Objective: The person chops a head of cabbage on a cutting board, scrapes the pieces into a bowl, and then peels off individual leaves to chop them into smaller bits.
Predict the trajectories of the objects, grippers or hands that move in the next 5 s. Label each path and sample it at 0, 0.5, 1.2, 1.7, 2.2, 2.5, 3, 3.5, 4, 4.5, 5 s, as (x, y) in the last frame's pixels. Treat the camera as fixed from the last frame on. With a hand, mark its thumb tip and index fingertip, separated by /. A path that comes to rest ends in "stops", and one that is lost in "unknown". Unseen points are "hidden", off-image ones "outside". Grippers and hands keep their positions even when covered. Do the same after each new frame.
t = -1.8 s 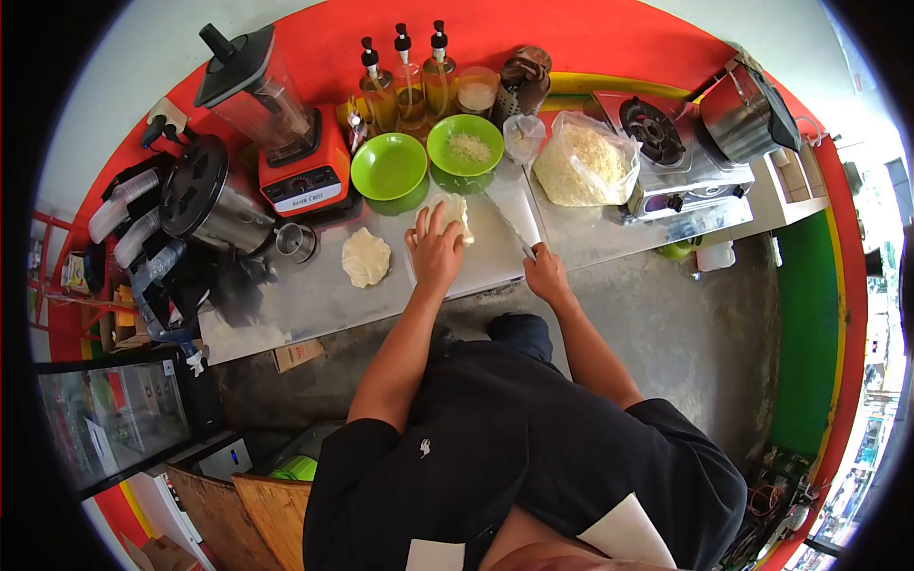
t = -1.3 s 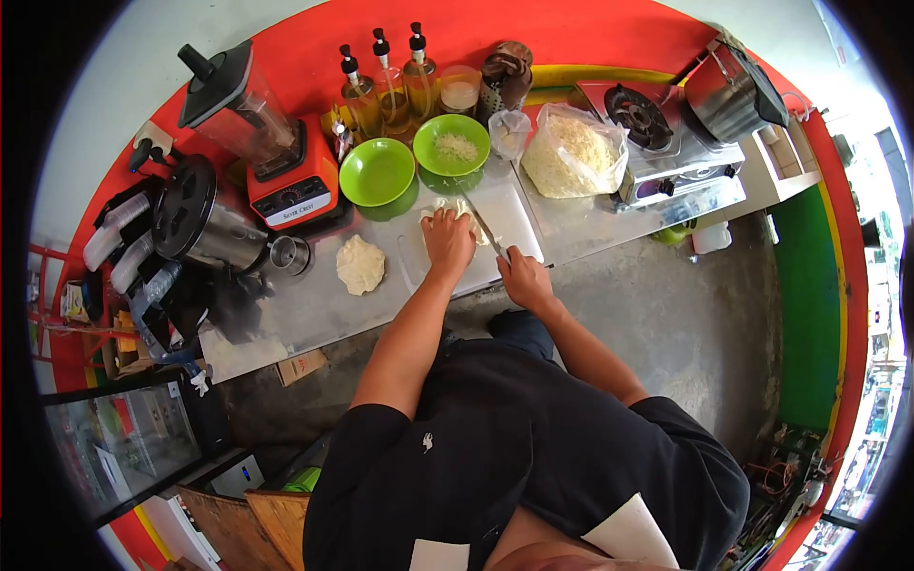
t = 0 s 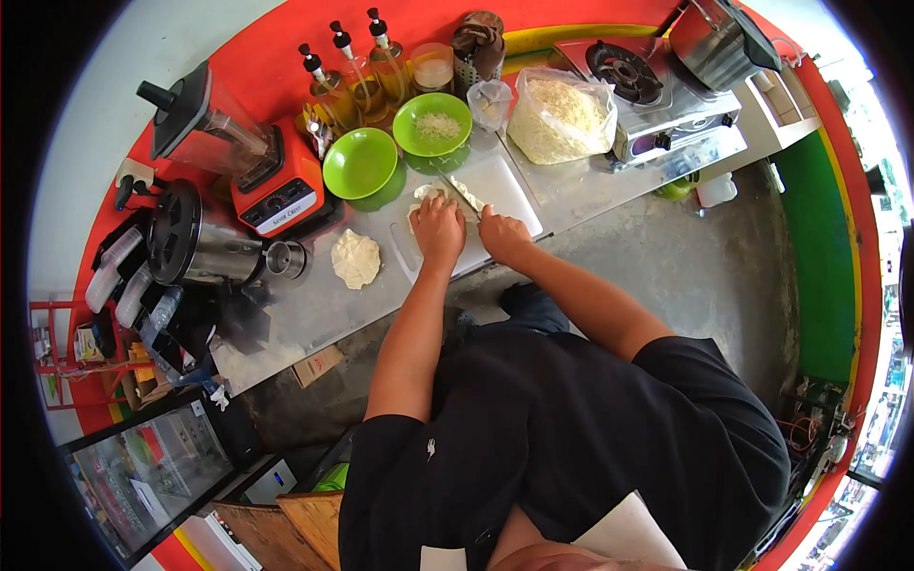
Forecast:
kitchen knife: (468, 201) (464, 210) (462, 210) (457, 207) (463, 226) (457, 216) (449, 209) (429, 223) (497, 205) (495, 200) (448, 197)
cabbage leaf: (437, 204) (436, 208) (436, 211) (434, 211) (431, 217) (429, 216) (420, 228) (361, 254) (358, 261) stops
bunch of cabbage strips: hidden hidden hidden hidden (455, 209) (455, 209) (455, 209) (455, 209) (450, 205) (452, 220) (438, 236)
left hand: (458, 213)/(453, 201) (459, 212)/(447, 201) (455, 217)/(446, 202) (452, 216)/(441, 200) (449, 219)/(435, 202) (451, 222)/(434, 202) (449, 242)/(432, 220) (335, 252)/(332, 251) (437, 221)/(435, 198) (443, 230)/(442, 216) (430, 247)/(429, 229)
right hand: (481, 226)/(491, 220) (487, 238)/(494, 235) (483, 238)/(485, 233) (482, 238)/(489, 233) (490, 260)/(495, 257) (477, 247)/(487, 244) (468, 238)/(479, 232) (457, 248)/(469, 238) (521, 233)/(530, 229) (523, 217)/(530, 212) (478, 211)/(479, 194)

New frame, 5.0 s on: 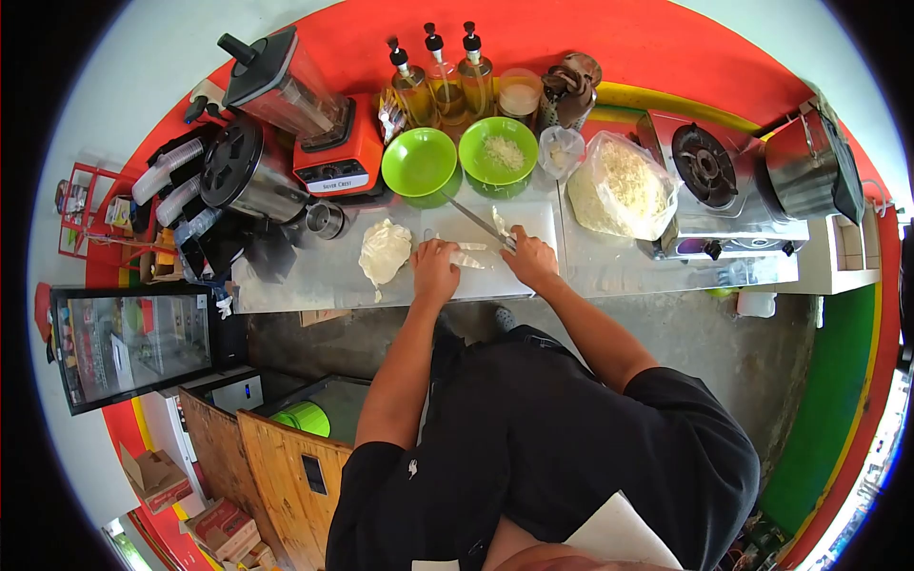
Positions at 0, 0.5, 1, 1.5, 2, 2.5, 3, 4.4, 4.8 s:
kitchen knife: (486, 227) (495, 233) (533, 254) (535, 259) (531, 252) (529, 258) (530, 256) (521, 251) (521, 256)
bunch of cabbage strips: (503, 226) (496, 249) (513, 248) stops
left hand: (451, 266)/(457, 250) (470, 266)/(475, 250) (520, 259)/(522, 255) (521, 253)/(522, 248) (517, 251)/(521, 252) (517, 245)/(517, 244) (516, 251)/(519, 250) (512, 255)/(515, 254) (510, 255)/(513, 255)
right hand: (507, 252)/(515, 235) (519, 259)/(518, 244) (546, 289)/(558, 288) (541, 285)/(553, 288) (540, 281)/(553, 283) (532, 285)/(545, 286) (534, 283)/(548, 283) (529, 282)/(542, 282) (527, 286)/(541, 284)

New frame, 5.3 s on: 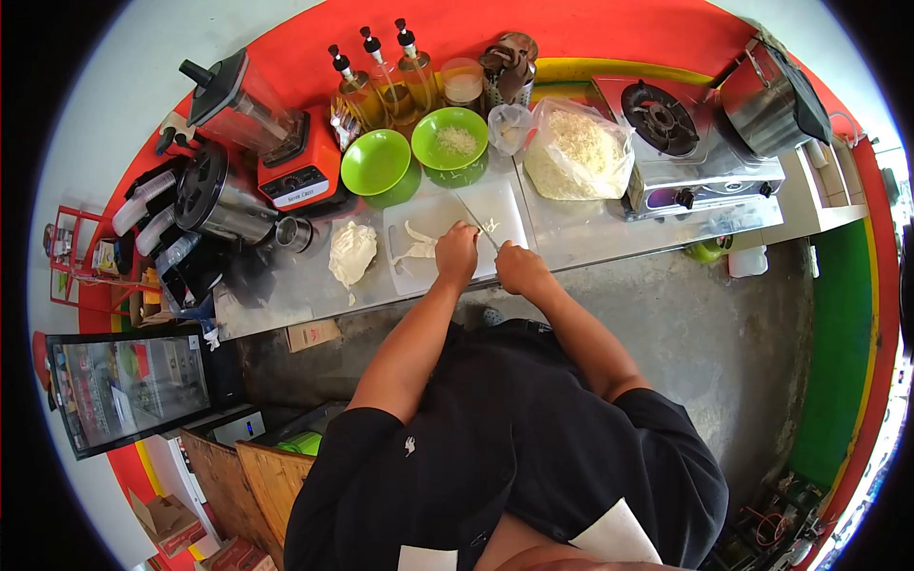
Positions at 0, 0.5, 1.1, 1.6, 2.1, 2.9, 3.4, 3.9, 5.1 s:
right hand: (508, 267)/(511, 256) (503, 270)/(510, 264) (501, 274)/(507, 268) (503, 270)/(508, 263) (500, 272)/(506, 268) (504, 273)/(508, 264) (490, 273)/(503, 265) (499, 269)/(504, 260) (492, 272)/(497, 263)

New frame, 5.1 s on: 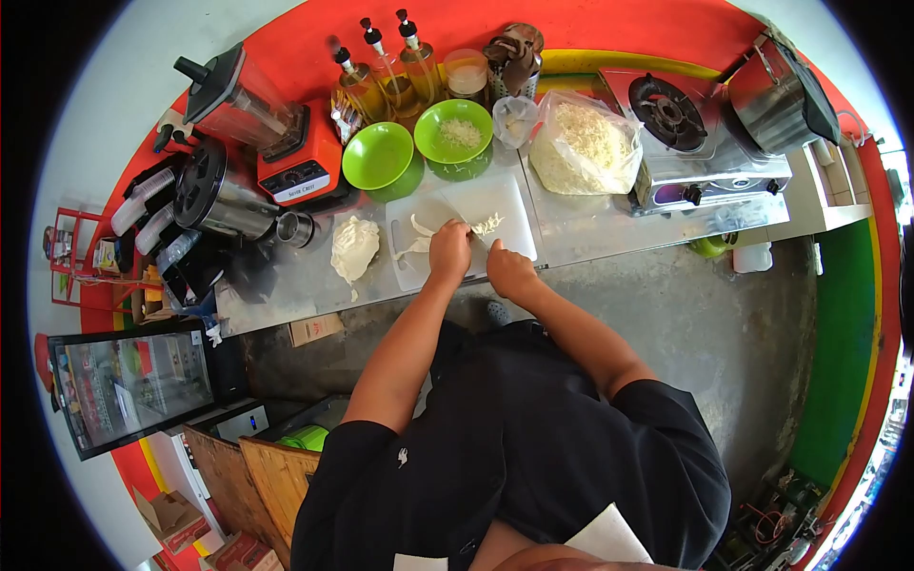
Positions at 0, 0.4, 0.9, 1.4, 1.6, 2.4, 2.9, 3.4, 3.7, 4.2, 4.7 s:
bunch of cabbage strips: (420, 240) (420, 240) (420, 240) (420, 240) (420, 240) (420, 240) (440, 232) (447, 231) (440, 232) stops
left hand: (466, 235)/(468, 238) (469, 236)/(469, 238) (468, 237)/(468, 236) (467, 238)/(468, 238) (466, 237)/(467, 238) (464, 240)/(464, 240) (453, 228)/(452, 227) (450, 237)/(453, 227) (451, 241)/(458, 233) (455, 241)/(461, 238) (453, 235)/(455, 234)
right hand: (496, 267)/(501, 259) (496, 265)/(501, 257) (493, 268)/(498, 260) (491, 263)/(496, 256) (491, 265)/(496, 257) (489, 263)/(496, 256) (475, 259)/(488, 256) (469, 279)/(486, 279) (480, 274)/(497, 273) (491, 275)/(495, 265) (480, 269)/(491, 265)

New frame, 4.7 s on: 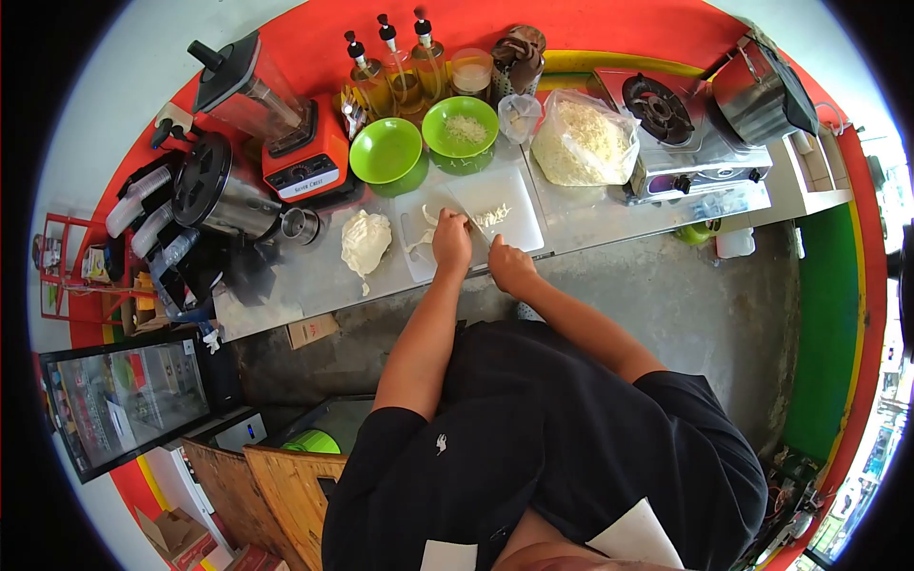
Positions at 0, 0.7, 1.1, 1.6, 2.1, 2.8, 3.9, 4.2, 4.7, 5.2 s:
left hand: (465, 226)/(467, 225) (463, 229)/(466, 228) (464, 229)/(465, 226) (461, 233)/(462, 230) (454, 234)/(451, 227) (449, 233)/(449, 224) (457, 235)/(458, 235) (458, 232)/(458, 232) (454, 238)/(457, 233) (450, 238)/(457, 233)

